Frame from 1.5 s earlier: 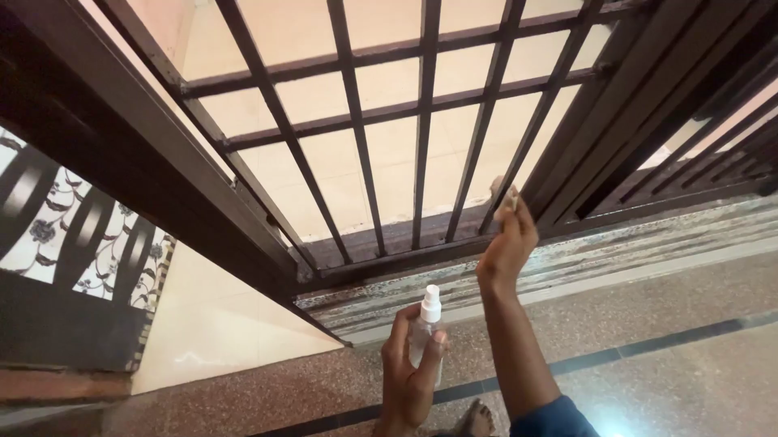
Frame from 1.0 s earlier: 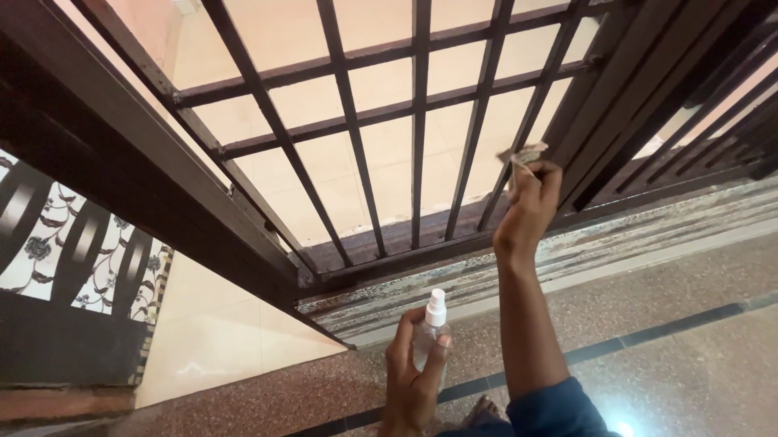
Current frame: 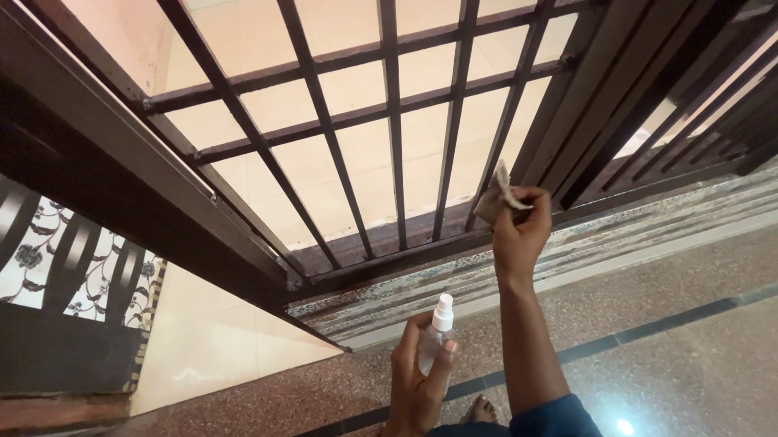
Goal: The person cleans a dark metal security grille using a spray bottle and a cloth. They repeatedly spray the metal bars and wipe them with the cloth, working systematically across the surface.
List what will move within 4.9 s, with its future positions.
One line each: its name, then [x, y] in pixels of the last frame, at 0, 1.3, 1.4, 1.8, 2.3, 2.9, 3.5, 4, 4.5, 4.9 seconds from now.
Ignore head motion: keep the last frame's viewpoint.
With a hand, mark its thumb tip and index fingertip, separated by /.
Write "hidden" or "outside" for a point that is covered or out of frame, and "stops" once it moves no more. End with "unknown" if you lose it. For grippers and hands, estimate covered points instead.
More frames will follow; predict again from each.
clear spray bottle with white nozzle: [436, 344] [446, 253] [448, 250] [427, 252] [423, 252] [433, 319] [415, 321] [415, 334] [421, 333] [421, 330]
beige cleaning cloth: [500, 197] [482, 224] [488, 220] [465, 231] [467, 230] [531, 131] [509, 141] [508, 166] [496, 197] [520, 132]
left hand: [454, 342]/[448, 323] [483, 258]/[458, 229] [487, 254]/[464, 226] [464, 248]/[445, 231] [457, 245]/[441, 231] [473, 315]/[456, 298] [446, 311]/[429, 299] [448, 322]/[431, 311] [455, 327]/[438, 310] [435, 321]/[415, 291]
right hand: [504, 199]/[511, 192] [476, 230]/[475, 216] [476, 227]/[473, 216] [480, 266]/[476, 206] [476, 257]/[465, 234] [506, 152]/[522, 132] [466, 167]/[523, 118] [514, 177]/[512, 156] [486, 199]/[498, 174] [509, 150]/[527, 109]

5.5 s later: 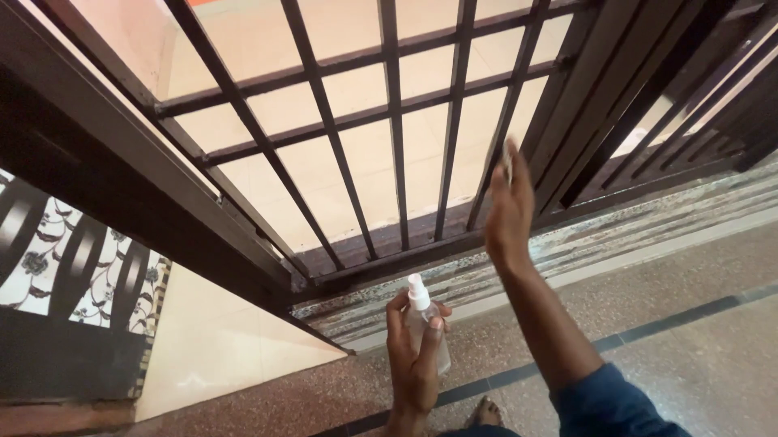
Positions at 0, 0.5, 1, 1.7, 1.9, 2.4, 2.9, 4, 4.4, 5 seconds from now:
beige cleaning cloth: [507, 161] [482, 197] [485, 161] [495, 132] [493, 143] [520, 142] [532, 132] [499, 124] [497, 139] [492, 159]
left hand: [439, 318]/[423, 292] [441, 318]/[429, 294] [443, 319]/[432, 298] [437, 322]/[428, 303] [437, 323]/[427, 304] [438, 326]/[426, 307] [434, 330]/[424, 307] [437, 330]/[427, 310] [438, 331]/[428, 312] [446, 334]/[433, 312]
right hand: [501, 170]/[511, 143] [493, 198]/[479, 189] [521, 135]/[485, 142] [504, 120]/[501, 106] [502, 142]/[492, 118] [532, 135]/[523, 114] [558, 140]/[545, 123] [502, 139]/[491, 105] [489, 158]/[485, 132] [489, 166]/[487, 144]

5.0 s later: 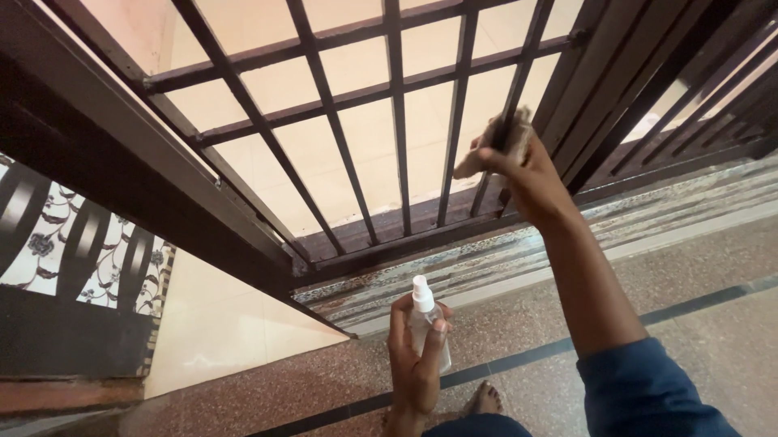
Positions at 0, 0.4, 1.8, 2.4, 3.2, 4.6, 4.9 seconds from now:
clear spray bottle with white nozzle: [427, 327] [411, 295] [435, 259] [435, 255] [444, 301] [428, 307] [426, 305]
beige cleaning cloth: [500, 143] [510, 194] [478, 238] [500, 258] [521, 117] [505, 126] [514, 168]
left hand: [446, 321]/[433, 299] [448, 289]/[430, 270] [474, 258]/[470, 234] [475, 262]/[461, 247] [484, 301]/[468, 286] [467, 307]/[455, 296] [464, 306]/[453, 294]
right hand: [496, 150]/[494, 128] [540, 191]/[523, 168] [493, 254]/[479, 229] [519, 278]/[499, 267] [514, 134]/[517, 120] [505, 128]/[506, 113] [512, 170]/[515, 153]

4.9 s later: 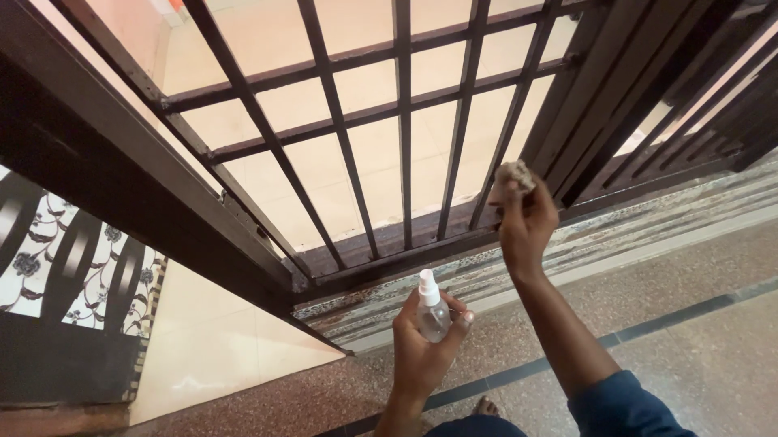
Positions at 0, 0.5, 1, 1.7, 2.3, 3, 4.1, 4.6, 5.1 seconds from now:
clear spray bottle with white nozzle: [433, 317] [433, 319] [443, 319] [445, 331] [436, 321] [439, 327] [445, 330] stops
beige cleaning cloth: [513, 182] [507, 164] [515, 125] [517, 133] [493, 200] [489, 208] [514, 133] [491, 198] [491, 205]
left hand: [471, 316]/[459, 305] [470, 319]/[458, 308] [479, 317]/[468, 308] [483, 329]/[470, 316] [445, 310]/[443, 299] [443, 313]/[448, 303] [453, 319]/[457, 310] [450, 319]/[456, 309] [456, 321]/[462, 311]
right hand: [512, 183]/[513, 167] [505, 169]/[498, 159] [512, 136]/[514, 110] [519, 139]/[522, 115] [488, 209]/[482, 200] [482, 216]/[478, 207] [501, 146]/[505, 125] [486, 207]/[486, 191] [485, 213]/[482, 198]

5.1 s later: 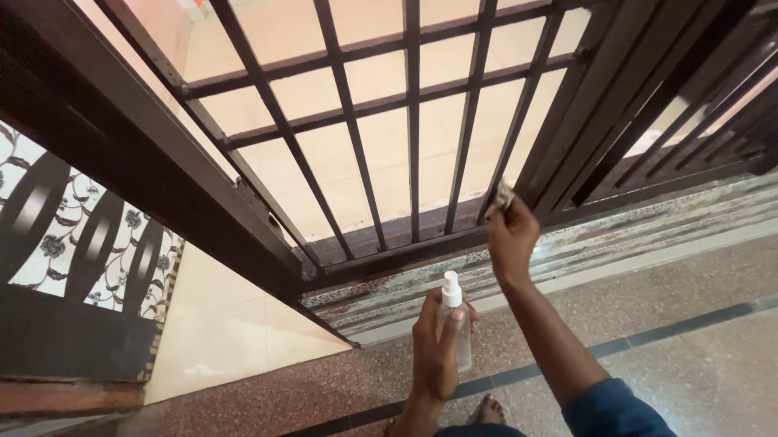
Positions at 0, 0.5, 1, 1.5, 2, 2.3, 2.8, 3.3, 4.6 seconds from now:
clear spray bottle with white nozzle: [453, 323] [447, 315] [447, 316] [452, 320] [456, 321] [453, 322] [457, 328] [465, 336] [472, 335]
beige cleaning cloth: [501, 199] [534, 125] [500, 193] [502, 202] [537, 123] [500, 202] [534, 142] [533, 101] [488, 194]
left hand: [460, 311]/[467, 302] [455, 304]/[460, 296] [455, 304]/[459, 296] [459, 308]/[463, 300] [465, 311]/[468, 301] [463, 311]/[466, 302] [468, 317]/[469, 308] [474, 323]/[475, 318] [484, 326]/[484, 316]
right hand: [495, 207]/[493, 193] [521, 135]/[533, 112] [494, 198]/[488, 190] [496, 211]/[496, 196] [525, 138]/[531, 113] [492, 211]/[492, 195] [530, 152]/[526, 133] [555, 87]/[536, 73] [505, 185]/[482, 195]

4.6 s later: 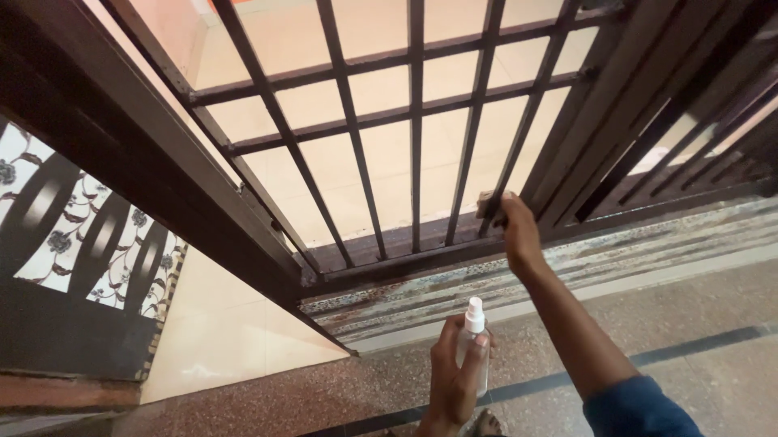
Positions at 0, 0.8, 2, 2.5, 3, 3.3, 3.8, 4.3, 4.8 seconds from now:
clear spray bottle with white nozzle: [473, 347] [471, 351] [462, 345] [462, 348] [459, 350] [462, 350] [456, 345] [455, 347] [456, 351]
beige cleaning cloth: [491, 205] [494, 199] [489, 215] [507, 163] [498, 190] [512, 154] [493, 219] [502, 176] [520, 144]
left hand: [485, 338]/[485, 328] [484, 341]/[484, 332] [474, 335]/[475, 324] [473, 339]/[475, 330] [469, 342]/[472, 332] [473, 341]/[475, 331] [469, 338]/[470, 326] [467, 340]/[469, 328] [469, 343]/[471, 333]
right hand: [508, 197]/[485, 207] [518, 183]/[484, 199] [475, 230]/[480, 209] [491, 189]/[502, 153] [499, 210]/[494, 186] [504, 189]/[502, 141] [483, 230]/[481, 214] [493, 201]/[496, 167] [524, 159]/[514, 138]

